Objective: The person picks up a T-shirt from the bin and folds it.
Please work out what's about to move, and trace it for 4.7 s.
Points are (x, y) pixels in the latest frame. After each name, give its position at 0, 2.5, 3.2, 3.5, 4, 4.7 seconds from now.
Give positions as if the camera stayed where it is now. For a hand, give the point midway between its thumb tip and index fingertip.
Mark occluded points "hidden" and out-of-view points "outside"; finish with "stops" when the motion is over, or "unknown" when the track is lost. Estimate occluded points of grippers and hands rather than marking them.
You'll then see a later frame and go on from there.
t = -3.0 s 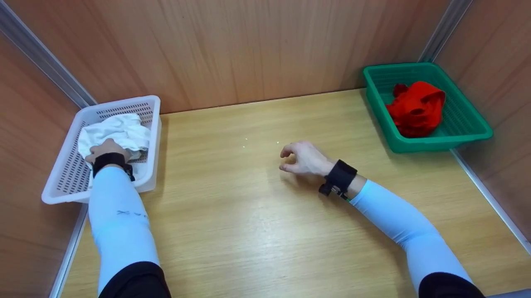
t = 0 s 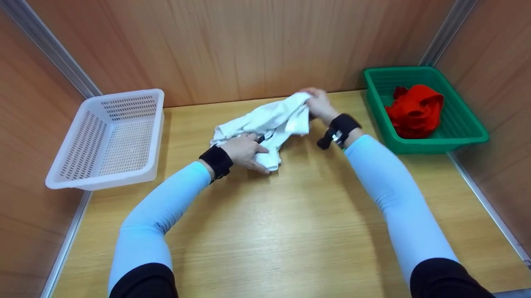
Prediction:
white T-shirt with black print: (265, 124) (262, 124) (258, 116) (261, 119) (260, 121) (271, 133)
right hand: (298, 98) (294, 132) (297, 97) (292, 135) (261, 132) (316, 148)

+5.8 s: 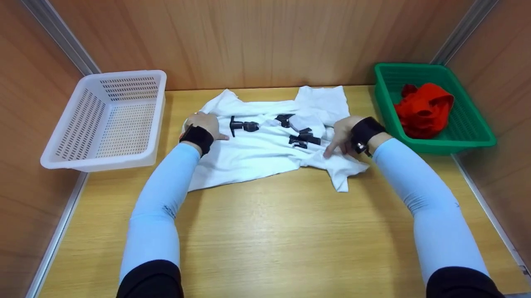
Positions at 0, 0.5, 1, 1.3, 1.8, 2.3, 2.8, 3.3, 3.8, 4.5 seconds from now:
left hand: (216, 134) (213, 126) (220, 129) (229, 117) (230, 111) (227, 111) (236, 120) (245, 180) (240, 157) (233, 156)
right hand: (330, 151) (316, 118) (321, 119) (312, 111) (305, 104) (305, 98) (304, 137) (323, 154) (324, 169) (326, 147)

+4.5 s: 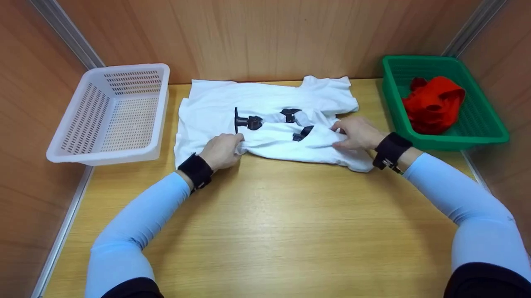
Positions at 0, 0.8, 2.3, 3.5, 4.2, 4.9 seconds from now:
white T-shirt with black print: (268, 123) (268, 128) (274, 139) (277, 135) (276, 134) (278, 125)
left hand: (236, 150) (201, 162) (185, 171) (221, 114) (197, 173) (187, 134)
right hand: (330, 142) (334, 167) (343, 173) (319, 122) (349, 169) (348, 140)

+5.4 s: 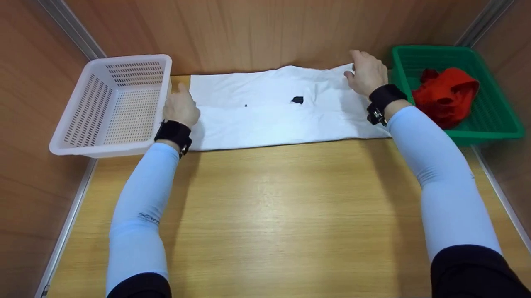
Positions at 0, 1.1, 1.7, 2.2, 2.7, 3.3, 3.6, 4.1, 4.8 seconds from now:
white T-shirt with black print: (282, 108) (278, 108) (278, 120) stops
left hand: (185, 100) (181, 122) (180, 138) (184, 141) (185, 143) (186, 142) (185, 141) (179, 138) (182, 137)
right hand: (345, 66) (377, 115) (378, 133) (357, 118) (356, 96) unknown

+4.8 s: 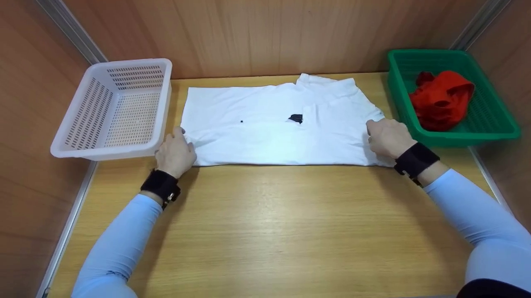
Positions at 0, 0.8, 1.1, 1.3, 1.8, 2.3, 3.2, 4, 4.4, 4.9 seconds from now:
left hand: (182, 139) (180, 137) (181, 136) (181, 121) (197, 134) (200, 143) (206, 106) (198, 101) (199, 99) (192, 94)
right hand: (371, 140) (369, 148) (367, 143) (365, 143) (375, 145) (384, 153) (344, 87) unknown

